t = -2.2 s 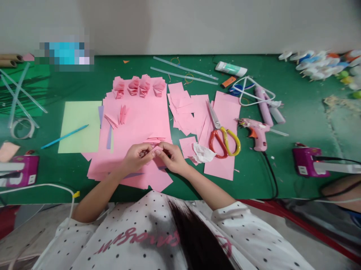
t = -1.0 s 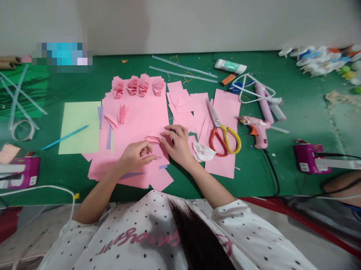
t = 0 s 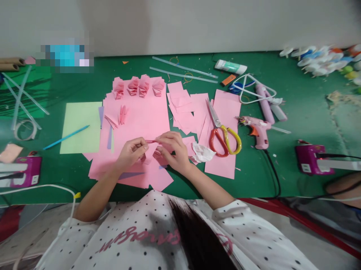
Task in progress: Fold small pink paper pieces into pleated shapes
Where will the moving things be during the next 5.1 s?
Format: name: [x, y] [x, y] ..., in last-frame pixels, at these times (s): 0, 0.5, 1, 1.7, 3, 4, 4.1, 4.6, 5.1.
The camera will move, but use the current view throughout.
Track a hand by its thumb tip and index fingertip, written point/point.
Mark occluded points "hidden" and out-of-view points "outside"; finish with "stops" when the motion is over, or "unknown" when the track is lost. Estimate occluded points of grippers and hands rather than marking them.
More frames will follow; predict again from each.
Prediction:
left hand: [150, 146]/[144, 152] [151, 143]/[148, 149] [152, 145]/[148, 153] [157, 154]/[154, 160] [157, 150]/[155, 158] [156, 149]/[153, 159] [156, 149]/[153, 159] [153, 151]/[153, 152] [153, 148]/[150, 152]
right hand: [159, 149]/[154, 141] [153, 156]/[150, 146] [156, 155]/[153, 146] [160, 146]/[161, 148] [157, 152]/[157, 151] [158, 151]/[156, 150] [158, 151]/[157, 150] [159, 146]/[162, 155] [158, 147]/[158, 155]

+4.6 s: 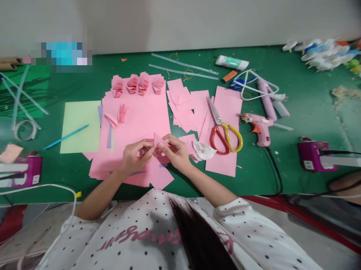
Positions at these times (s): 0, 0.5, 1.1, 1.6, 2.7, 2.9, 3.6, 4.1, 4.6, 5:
left hand: [153, 150]/[153, 151] [153, 147]/[151, 151] [153, 150]/[146, 154] [154, 151]/[148, 156] [155, 146]/[149, 152] [153, 145]/[148, 151] [154, 145]/[152, 151] stops
right hand: [159, 145]/[163, 154] [158, 145]/[158, 153] [155, 148]/[158, 152] [157, 149]/[160, 155] [159, 146]/[161, 139] [158, 148]/[163, 142] [157, 148]/[154, 146] [159, 148]/[154, 143] stops

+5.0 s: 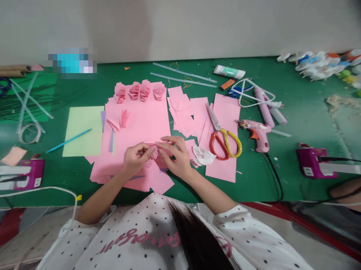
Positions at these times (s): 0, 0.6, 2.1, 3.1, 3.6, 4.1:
right hand: [161, 150]/[156, 146] [161, 149]/[159, 146] [161, 150]/[157, 146] [160, 152]/[157, 152] [158, 151]/[161, 152] [159, 151]/[161, 142]

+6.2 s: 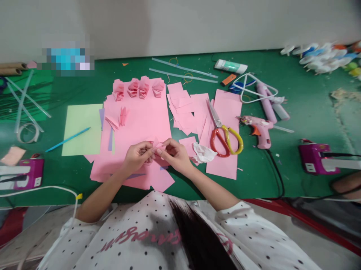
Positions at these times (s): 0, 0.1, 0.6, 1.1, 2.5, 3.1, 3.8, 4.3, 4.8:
left hand: [158, 149]/[152, 154] [158, 150]/[153, 155] [158, 152]/[154, 155] [159, 153]/[152, 157] [159, 158]/[150, 161] [159, 155]/[152, 159] [159, 159]/[152, 163] [156, 150]/[154, 157] [155, 152]/[150, 154]
right hand: [157, 151]/[162, 150] [157, 151]/[161, 151] [160, 145]/[162, 150] [158, 149]/[161, 152] [158, 150]/[163, 157] [159, 150]/[163, 156] [161, 150]/[166, 157] [161, 151]/[159, 153] [161, 152]/[155, 152]

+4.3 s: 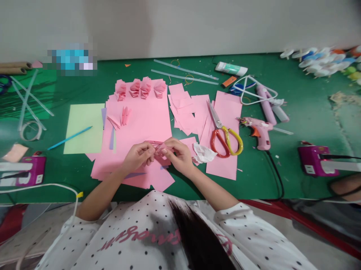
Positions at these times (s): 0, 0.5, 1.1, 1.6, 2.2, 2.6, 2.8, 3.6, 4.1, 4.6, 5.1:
right hand: [162, 150]/[160, 152] [162, 151]/[156, 151] [157, 156]/[156, 149] [160, 151]/[158, 149] [159, 149]/[162, 150] [160, 148]/[164, 149] [160, 148]/[165, 147] [158, 150]/[166, 153] stops

